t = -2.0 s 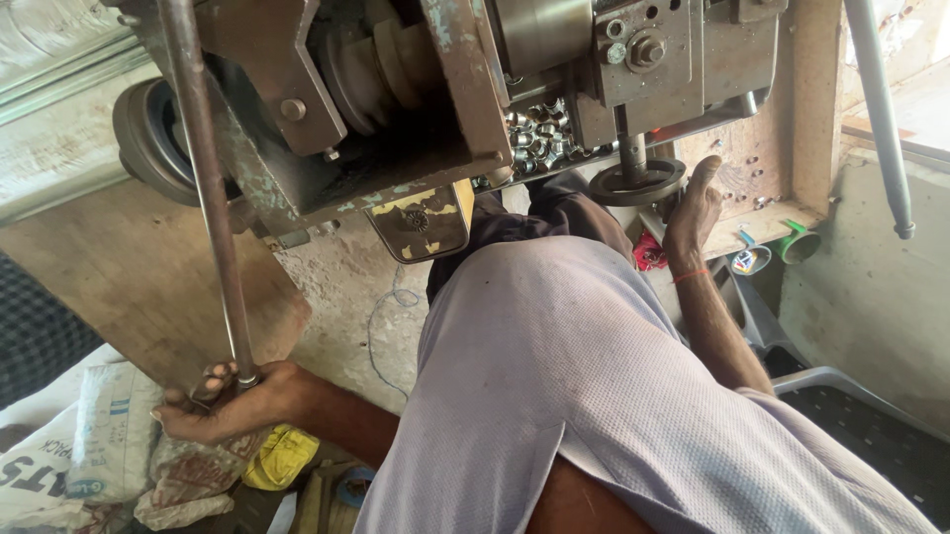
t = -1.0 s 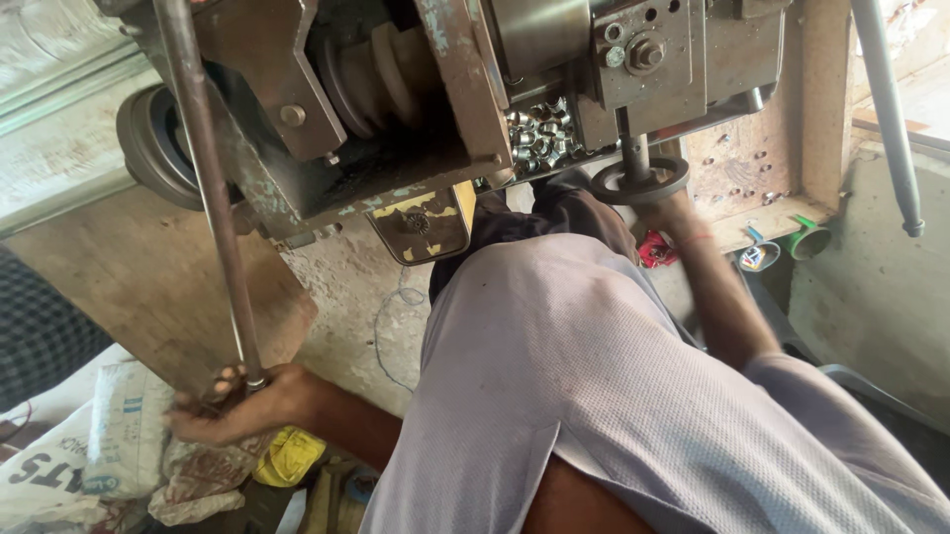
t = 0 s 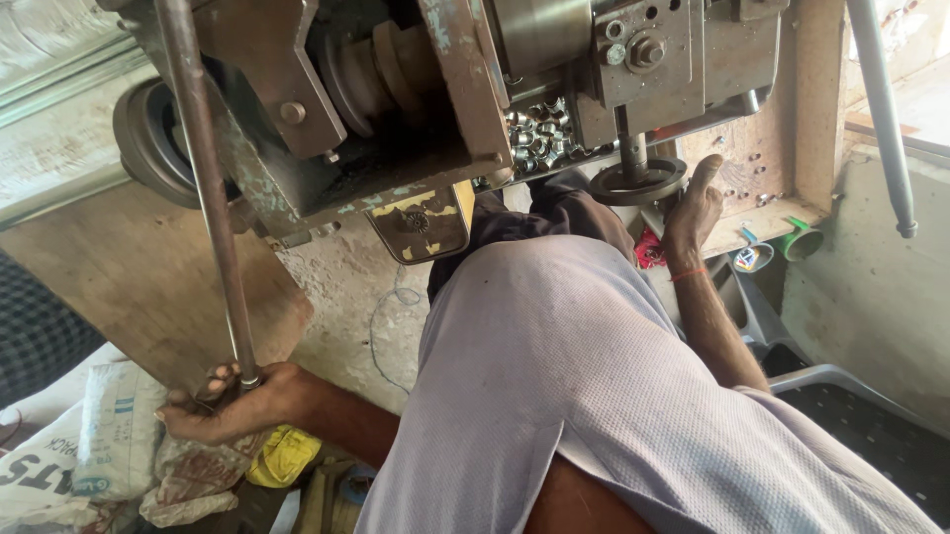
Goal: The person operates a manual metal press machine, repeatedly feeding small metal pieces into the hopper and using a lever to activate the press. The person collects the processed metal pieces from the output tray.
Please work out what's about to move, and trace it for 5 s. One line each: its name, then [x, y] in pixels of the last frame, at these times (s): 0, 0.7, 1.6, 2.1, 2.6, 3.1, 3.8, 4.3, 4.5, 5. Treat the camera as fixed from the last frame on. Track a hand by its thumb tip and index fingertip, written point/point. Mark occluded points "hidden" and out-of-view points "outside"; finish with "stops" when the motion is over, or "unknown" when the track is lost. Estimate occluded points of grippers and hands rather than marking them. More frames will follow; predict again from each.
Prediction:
right hand: [714, 162]/[674, 208] [657, 194]/[647, 204] [620, 199]/[612, 192] [714, 160]/[664, 194] [591, 197]/[597, 199] [620, 222]/[611, 193] [601, 205]/[600, 207] [715, 163]/[670, 206] [711, 173]/[669, 217] [656, 204]/[649, 199]

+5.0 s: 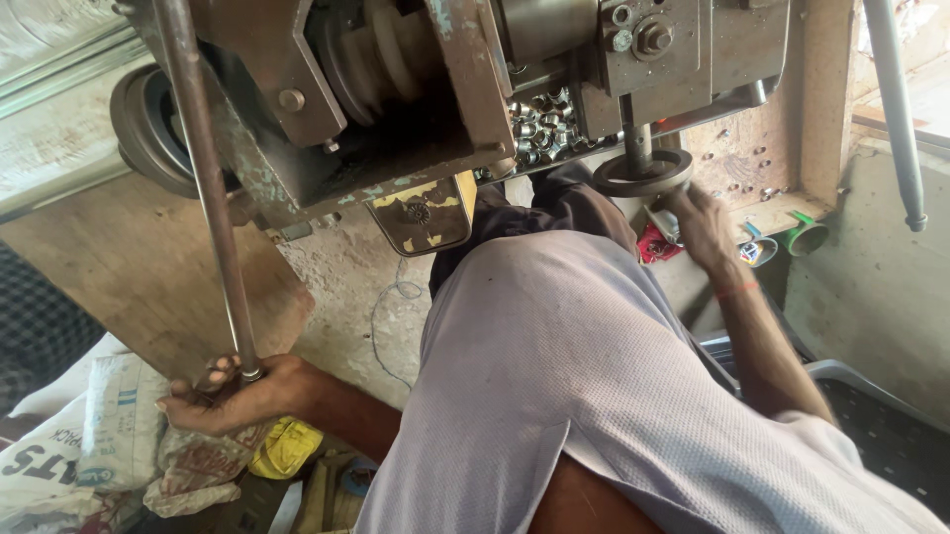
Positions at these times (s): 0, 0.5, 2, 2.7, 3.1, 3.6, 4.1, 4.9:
right hand: [658, 195]/[651, 190] [609, 209]/[604, 188] [602, 191]/[606, 189] [606, 196]/[610, 196] [603, 199]/[610, 195] [719, 152]/[665, 185] [597, 191]/[597, 199] [603, 207]/[610, 196]

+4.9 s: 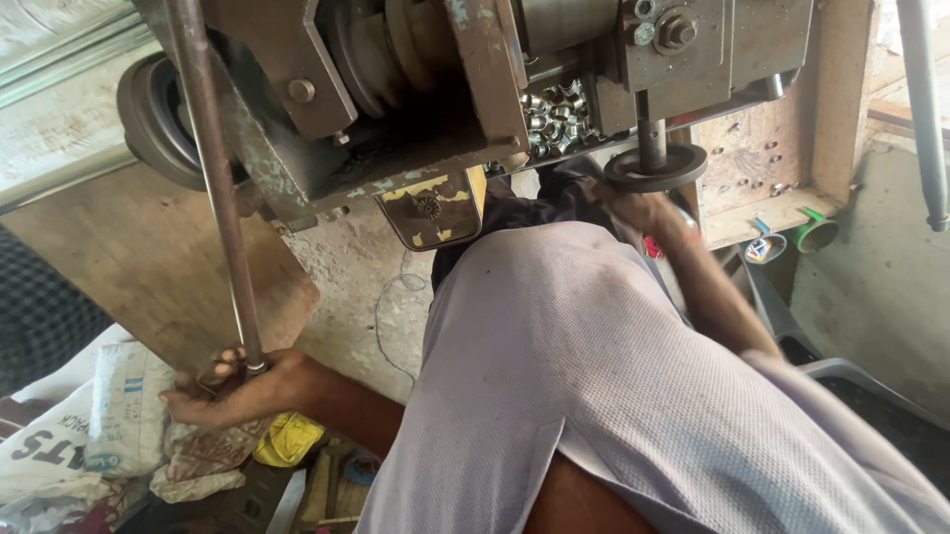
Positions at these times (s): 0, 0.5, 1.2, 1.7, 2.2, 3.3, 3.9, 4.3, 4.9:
left hand: [180, 402]/[173, 382] [165, 402]/[183, 378] [167, 400]/[184, 375] [165, 400]/[182, 373] [167, 403]/[184, 376] [171, 404]/[186, 376] [179, 406]/[174, 376] [186, 401]/[195, 375] [168, 403]/[187, 376]
right hand: [614, 205]/[621, 194] [632, 185]/[627, 194] [721, 159]/[681, 188] [675, 184]/[659, 194] [625, 204]/[621, 186] [750, 151]/[701, 193] [679, 181]/[669, 187] [628, 173]/[615, 163] [620, 195]/[617, 199]

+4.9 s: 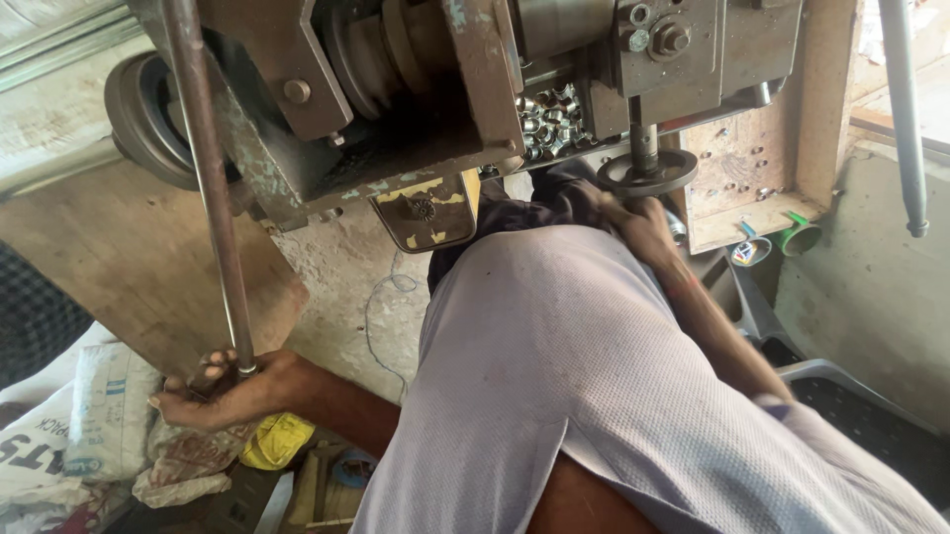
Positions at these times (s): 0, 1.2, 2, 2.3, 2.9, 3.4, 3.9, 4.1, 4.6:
right hand: [615, 196]/[611, 199] [660, 197]/[648, 200] [648, 178]/[641, 169] [685, 163]/[647, 186] [693, 167]/[656, 201] [656, 196]/[644, 209] [607, 198]/[610, 194] [657, 182]/[647, 173] [728, 161]/[676, 178]

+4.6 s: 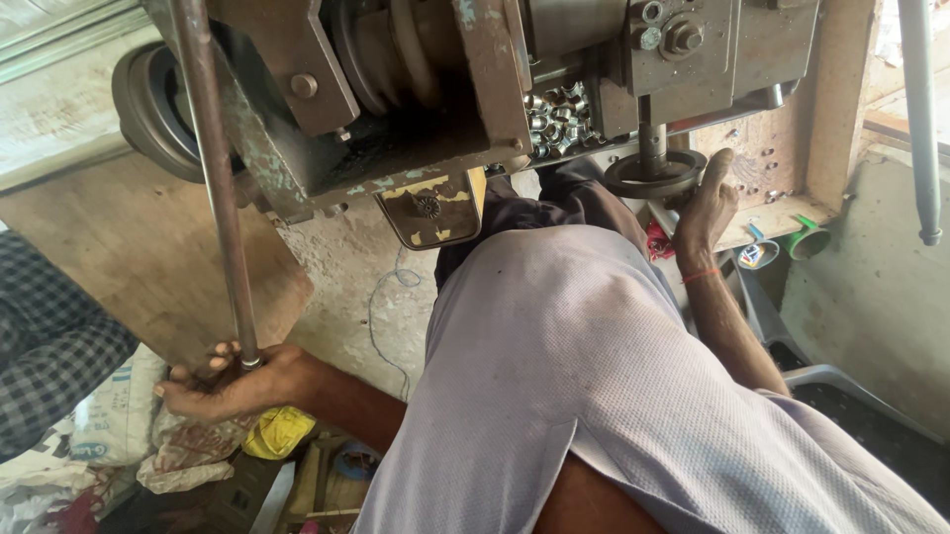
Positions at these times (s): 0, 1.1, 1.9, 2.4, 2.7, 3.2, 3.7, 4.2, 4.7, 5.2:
right hand: [734, 162]/[681, 179] [612, 207]/[622, 217] [614, 198]/[611, 201] [732, 157]/[677, 190] [738, 157]/[688, 198] [681, 179]/[665, 183] [613, 189]/[616, 191] [631, 183]/[625, 202] [734, 152]/[674, 171] [625, 181]/[626, 177]

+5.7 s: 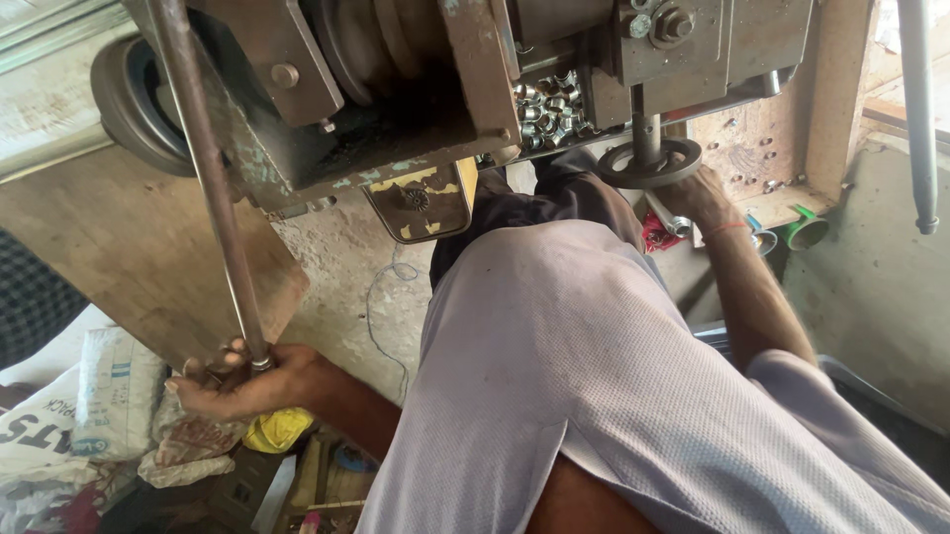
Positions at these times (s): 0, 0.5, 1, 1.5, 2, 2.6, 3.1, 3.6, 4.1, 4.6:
left hand: [168, 392]/[187, 367] [151, 394]/[171, 368] [150, 392]/[171, 367] [156, 390]/[172, 365] [150, 390]/[166, 366] [151, 392]/[173, 370] stops
right hand: [631, 178]/[611, 159] [645, 179]/[643, 163] [737, 147]/[681, 180] [636, 176]/[632, 187] [620, 210]/[624, 227] [652, 182]/[645, 172] [728, 151]/[674, 167] [747, 144]/[689, 182] [670, 173]/[658, 171] [622, 175]/[620, 175]

